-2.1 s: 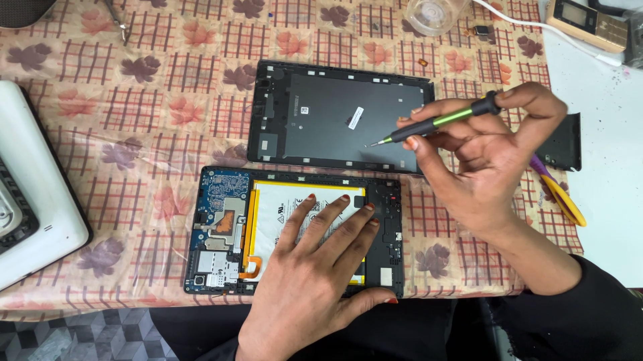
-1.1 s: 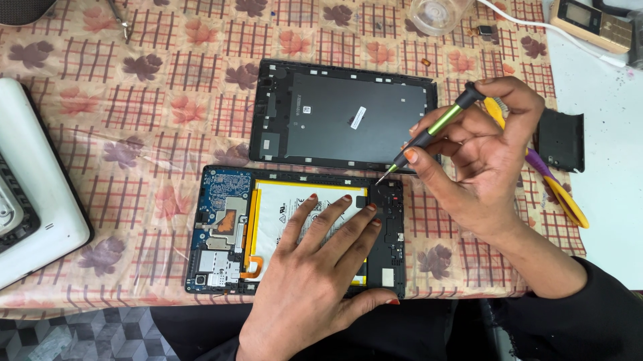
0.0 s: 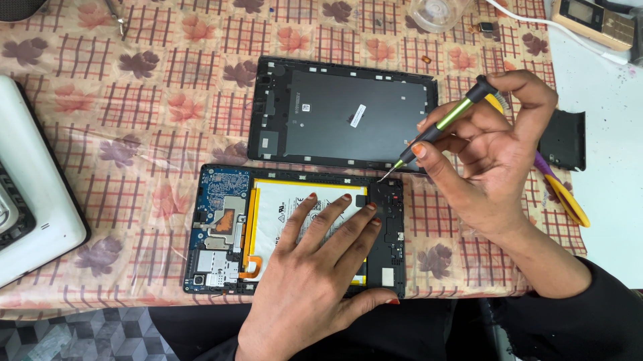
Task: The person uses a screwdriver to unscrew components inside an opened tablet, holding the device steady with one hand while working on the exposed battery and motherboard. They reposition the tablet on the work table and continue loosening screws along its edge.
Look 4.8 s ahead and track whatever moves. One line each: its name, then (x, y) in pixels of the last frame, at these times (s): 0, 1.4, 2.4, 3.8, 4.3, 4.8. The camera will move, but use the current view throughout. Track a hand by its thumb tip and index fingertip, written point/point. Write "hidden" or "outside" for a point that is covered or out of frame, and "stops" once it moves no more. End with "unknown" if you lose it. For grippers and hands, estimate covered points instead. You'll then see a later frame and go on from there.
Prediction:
green and black screwdriver: (438, 128) (430, 125) (428, 127) (422, 132) (426, 128) (417, 151)
left hand: (395, 301)/(371, 230) (402, 267)/(357, 186) (401, 261)/(350, 177) (395, 256)/(354, 184) (398, 253)/(360, 175) (368, 223)/(359, 216)
right hand: (423, 142)/(493, 85) (417, 140)/(476, 79) (411, 147)/(481, 84) (406, 149)/(473, 95) (412, 146)/(473, 87) (410, 171)/(458, 102)

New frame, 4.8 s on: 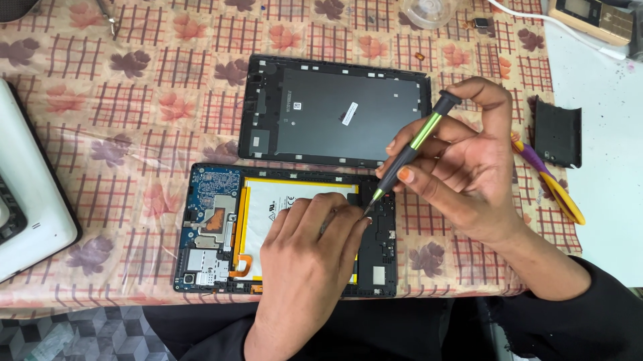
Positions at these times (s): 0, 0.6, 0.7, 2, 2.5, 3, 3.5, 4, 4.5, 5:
green and black screwdriver: (412, 148) (414, 172) (414, 181) (426, 139) (420, 140) (405, 153) (417, 144) (404, 145) (400, 150) (410, 158)
left hand: (363, 222)/(354, 214) (357, 224)/(349, 218) (357, 223)/(350, 218) (370, 235)/(357, 196) stops
right hand: (405, 169)/(453, 100) (406, 189)/(466, 126) (407, 198)/(469, 136) (417, 156)/(479, 102) (416, 155)/(471, 103) (400, 163)/(434, 126) (403, 149)/(450, 101) (396, 159)/(436, 119) (391, 164)/(435, 122) (378, 161)/(449, 110)

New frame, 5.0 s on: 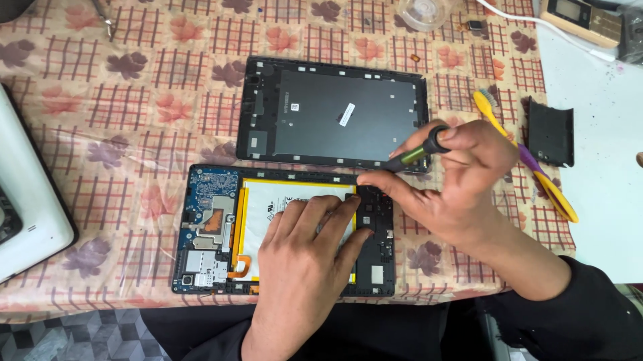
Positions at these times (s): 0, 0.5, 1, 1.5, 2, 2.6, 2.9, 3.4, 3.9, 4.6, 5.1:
green and black screwdriver: (407, 158) (394, 148) (405, 171) (400, 139) (420, 99) (417, 96) (433, 104) (415, 195) (399, 210) stops
left hand: (365, 235)/(353, 201) (366, 234)/(355, 202) (383, 272)/(378, 228) (380, 301)/(387, 253) (376, 287)/(380, 252) (381, 282)/(378, 248) (383, 282)/(379, 215) (381, 285)/(375, 219) (378, 287)/(374, 272) stops
right hand: (375, 161)/(445, 111) (390, 165)/(435, 105) (374, 179)/(439, 136) (398, 156)/(436, 106) (406, 109)/(469, 87) (412, 103)/(470, 94) (426, 111)/(495, 86) (419, 202)/(429, 129) (405, 222)/(410, 152) (403, 227)/(408, 159) (405, 229)/(412, 159)

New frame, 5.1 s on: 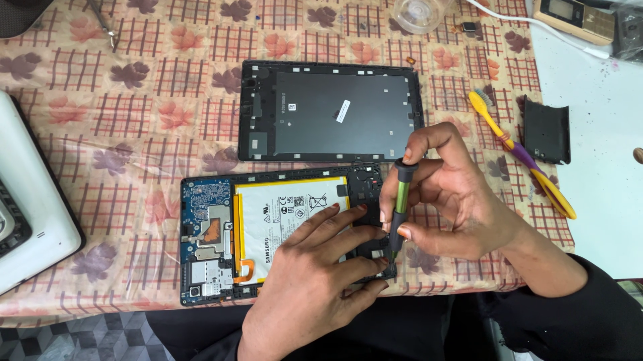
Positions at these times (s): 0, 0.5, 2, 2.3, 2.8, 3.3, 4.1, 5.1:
green and black screwdriver: (399, 213) (397, 213) (422, 270) (436, 285) (439, 335) (444, 292) (489, 265) (430, 239)
left hand: (382, 290)/(377, 270) (383, 290)/(375, 271) (387, 291)/(383, 271) (388, 290)/(380, 273) (386, 290)/(378, 276) (385, 290)/(376, 273) (378, 287)/(359, 279) (351, 280)/(349, 222)
right hand: (405, 229)/(410, 160) (400, 229)/(406, 161) (417, 300)/(442, 266) (423, 320)/(426, 280) (418, 337)/(402, 288) (450, 314)/(440, 270) (498, 234)/(555, 232) (415, 215)/(449, 194)

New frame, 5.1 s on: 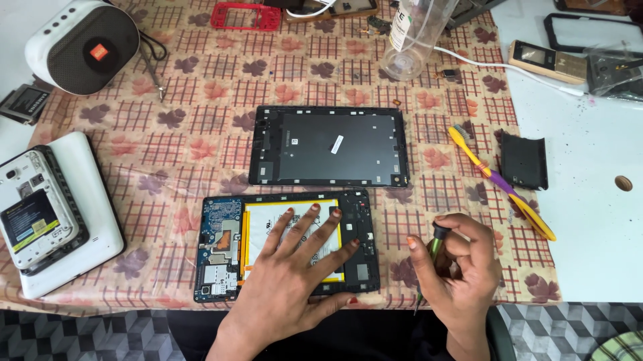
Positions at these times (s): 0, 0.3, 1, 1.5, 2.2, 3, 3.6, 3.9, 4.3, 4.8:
green and black screwdriver: (429, 263) (433, 263) (437, 261) (435, 255) (427, 252) (438, 243) (418, 240) (393, 232) (467, 170) (438, 178)
opened tablet with exposed battery: (286, 246) (295, 255) (282, 240) (259, 212) (252, 182) (360, 228) (349, 233) (333, 237) stops
black tablet back cover: (329, 145) (329, 145) (342, 133) (352, 124) (363, 119) (363, 118) (351, 144) stops
left hand: (354, 300)/(352, 244) (347, 344)/(346, 281) (297, 326)/(297, 321) (275, 264)/(220, 223) (260, 226)/(231, 177) (341, 262)/(339, 208) (366, 239)/(352, 179) (369, 241)/(354, 186) (396, 248)/(382, 208) (398, 246)/(376, 208)
right hand: (414, 239)/(445, 219) (421, 232)/(441, 210) (423, 231)/(445, 208) (421, 226)/(443, 204) (413, 226)/(445, 204) (431, 219)/(446, 191) (402, 226)/(414, 192) (382, 237)/(382, 199) (464, 143)/(479, 123) (422, 160)/(456, 144)

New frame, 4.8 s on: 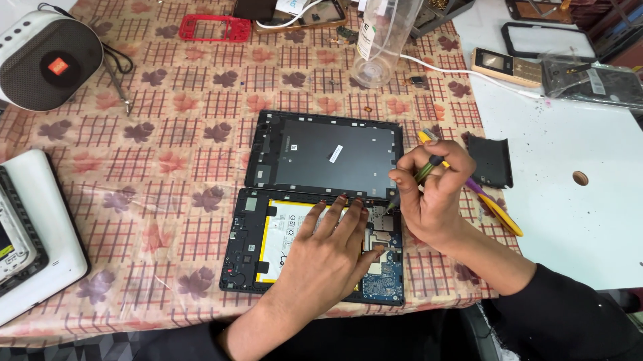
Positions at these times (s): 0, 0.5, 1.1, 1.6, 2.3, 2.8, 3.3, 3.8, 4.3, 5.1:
green and black screwdriver: (414, 182) (402, 176) (397, 182) (399, 174) (400, 179) (399, 184) (404, 176) (421, 163) (413, 158) (404, 170)
left hand: (380, 251)/(357, 214) (379, 250)/(356, 216) (375, 249)/(359, 214) (348, 227)/(352, 222) (369, 214)/(368, 211) (365, 210)/(372, 211) (374, 224)/(372, 216) (377, 216)/(370, 206) (361, 183)/(357, 177) (361, 191)/(359, 188)
right hand: (397, 164)/(428, 148) (379, 168)/(402, 139) (398, 189)/(406, 156) (401, 178)/(413, 138) (399, 193)/(422, 150) (403, 206)/(422, 156) (412, 182)/(425, 144) (424, 169)/(459, 125) (411, 164)/(446, 123) (405, 178)/(434, 138)

